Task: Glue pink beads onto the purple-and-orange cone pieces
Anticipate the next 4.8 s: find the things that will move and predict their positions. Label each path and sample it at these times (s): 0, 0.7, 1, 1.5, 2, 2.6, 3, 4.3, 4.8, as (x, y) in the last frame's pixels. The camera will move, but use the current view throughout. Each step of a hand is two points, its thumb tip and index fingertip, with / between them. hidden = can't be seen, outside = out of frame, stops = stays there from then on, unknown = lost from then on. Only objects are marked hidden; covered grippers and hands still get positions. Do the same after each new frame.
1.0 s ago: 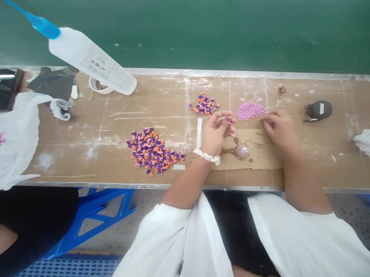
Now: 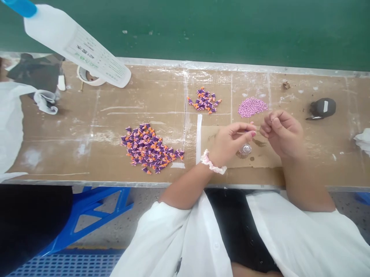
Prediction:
thin wooden toothpick: (268, 121) (264, 126) (265, 126) (266, 126) (266, 127) (265, 128) (263, 135) (252, 141) (262, 141)
purple-and-orange cone piece: (254, 132) (260, 138) (261, 138) (261, 138) (261, 139) (261, 137) (259, 133) (244, 123) (256, 136)
left hand: (258, 134)/(256, 131) (267, 139)/(262, 141) (267, 141)/(261, 141) (266, 139)/(262, 141) (264, 141)/(261, 143) (259, 142)/(263, 145) (257, 142)/(264, 142) (255, 125)/(245, 125) (263, 134)/(255, 136)
right hand: (271, 119)/(272, 123) (264, 139)/(265, 140) (263, 140)/(265, 139) (264, 139)/(265, 138) (262, 141)/(265, 139) (261, 141)/(265, 144) (260, 140)/(264, 145) (256, 147)/(258, 152) (264, 140)/(267, 144)

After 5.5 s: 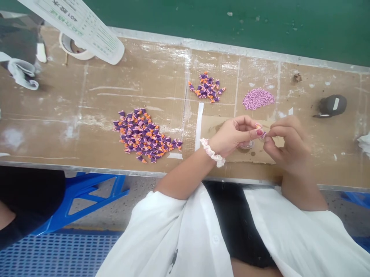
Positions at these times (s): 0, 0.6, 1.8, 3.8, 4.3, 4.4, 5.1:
thin wooden toothpick: (267, 135) (261, 129) hidden hidden hidden hidden hidden
purple-and-orange cone piece: hidden hidden (215, 111) hidden hidden hidden (261, 134)
left hand: (272, 131)/(255, 131) (222, 93)/(220, 82) (213, 109)/(216, 115) (260, 127)/(265, 132) unknown
right hand: (266, 136)/(268, 140) (262, 132)/(265, 135) (264, 118)/(265, 114) unknown

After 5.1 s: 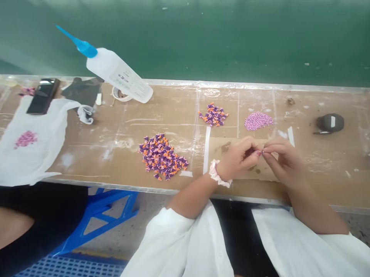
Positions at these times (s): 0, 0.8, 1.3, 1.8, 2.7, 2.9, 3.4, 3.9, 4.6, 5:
thin wooden toothpick: hidden hidden (258, 151) (253, 156) (267, 154) (266, 155) (269, 155) (265, 156) (274, 127) (268, 126)
purple-and-orange cone piece: (260, 152) (262, 154) (252, 137) (249, 137) (260, 152) (261, 154) (263, 156) (260, 155) hidden hidden
left hand: (259, 152)/(257, 157) (260, 157)/(259, 161) (253, 139)/(254, 138) (255, 139)/(249, 135) (266, 151)/(259, 149) (267, 153)/(259, 151) (269, 156)/(262, 154) (267, 153)/(260, 153) (221, 114)/(218, 112) (224, 117)/(219, 109)
right hand: (262, 154)/(264, 155) (264, 156)/(267, 162) (262, 157)/(267, 163) (256, 161)/(261, 168) (266, 155)/(269, 161) (266, 155)/(269, 162) (268, 157)/(269, 165) (265, 157)/(266, 164) (276, 131)/(275, 130) (269, 130)/(270, 131)

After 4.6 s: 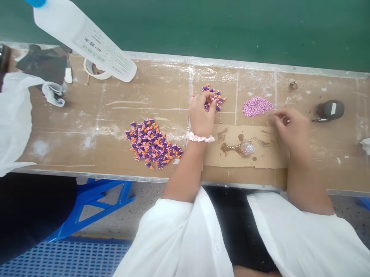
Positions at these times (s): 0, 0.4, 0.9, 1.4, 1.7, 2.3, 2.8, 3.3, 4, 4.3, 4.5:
thin wooden toothpick: (273, 114) (267, 113) (272, 111) (270, 114) (270, 120) (267, 133) hidden hidden hidden hidden hidden
purple-and-orange cone piece: hidden hidden (239, 115) (239, 116) (254, 127) (261, 139) (263, 142) (268, 145) stops
left hand: (218, 98)/(214, 96) (221, 101)/(216, 92) (237, 117)/(240, 115) (236, 117)/(240, 117) (257, 129)/(256, 129) (270, 141)/(258, 143) (263, 144)/(259, 146) (274, 149)/(266, 148) (269, 146)/(261, 148) (270, 147)/(261, 149) (271, 149)/(262, 150)
right hand: (275, 119)/(274, 117) (268, 117)/(268, 119) (275, 117)/(273, 114) (271, 119)/(270, 119) (275, 122)/(277, 124) (264, 141)/(264, 141) (262, 143)/(265, 144) (270, 143)/(274, 147) (264, 146)/(269, 150) (264, 147)/(271, 151) (266, 147)/(272, 151)

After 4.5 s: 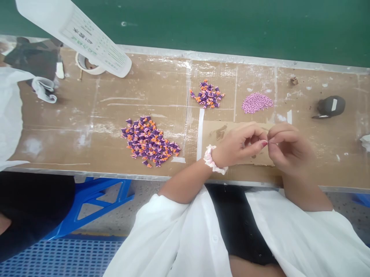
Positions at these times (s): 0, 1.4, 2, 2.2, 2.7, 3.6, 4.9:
thin wooden toothpick: hidden hidden hidden hidden hidden (267, 134) (254, 142)
purple-and-orange cone piece: (267, 142) (261, 137) (264, 137) (265, 137) (261, 139) hidden (219, 130)
left hand: (271, 146)/(262, 147) (268, 137)/(263, 141) (267, 140)/(265, 141) (265, 139)/(264, 140) (259, 136)/(259, 138) (241, 131)/(243, 129) (218, 129)/(213, 142)
right hand: (266, 144)/(272, 148) (262, 140)/(265, 140) (265, 139)/(270, 143) (265, 139)/(270, 144) (263, 140)/(266, 143) (275, 137)/(278, 146) (259, 143)/(263, 148)

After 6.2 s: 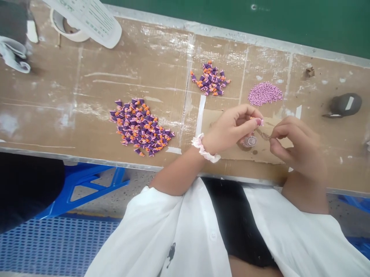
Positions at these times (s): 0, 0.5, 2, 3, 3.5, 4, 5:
thin wooden toothpick: (266, 136) (273, 137) (281, 99) (283, 112) hidden hidden hidden
purple-and-orange cone piece: (260, 122) (267, 133) hidden hidden hidden hidden hidden
purple-and-orange cone piece: hidden hidden hidden (261, 116) (271, 133) (268, 132) (274, 140)
left hand: (265, 121)/(259, 122) (284, 131)/(266, 135) (223, 84)/(224, 71) (258, 118)/(261, 115) (268, 134)/(274, 133) (274, 131)/(262, 132) (283, 142)/(268, 140)
right hand: (272, 138)/(275, 144) (275, 137)/(281, 144) (284, 107)/(281, 103) (289, 113)/(287, 118) (274, 134)/(273, 137) (272, 134)/(274, 134) (274, 140)/(276, 141)

